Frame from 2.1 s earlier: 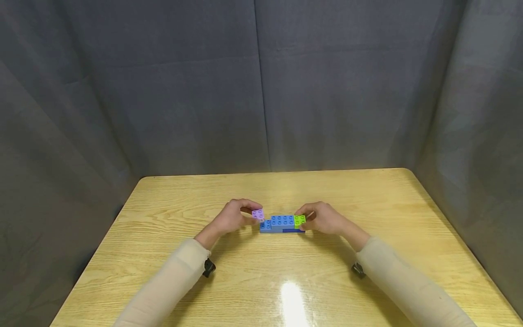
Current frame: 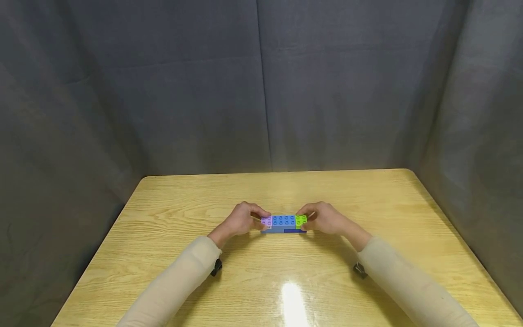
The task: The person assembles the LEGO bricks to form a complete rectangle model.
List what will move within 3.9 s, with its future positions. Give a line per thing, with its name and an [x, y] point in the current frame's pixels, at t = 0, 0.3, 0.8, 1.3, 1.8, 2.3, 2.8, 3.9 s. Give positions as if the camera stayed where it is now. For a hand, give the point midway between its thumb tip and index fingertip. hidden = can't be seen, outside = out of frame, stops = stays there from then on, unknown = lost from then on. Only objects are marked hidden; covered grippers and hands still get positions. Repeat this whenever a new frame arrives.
small purple LEGO brick: [266, 223] [267, 222] [266, 222] [266, 222] [266, 222] [267, 219] [267, 215] [266, 211]

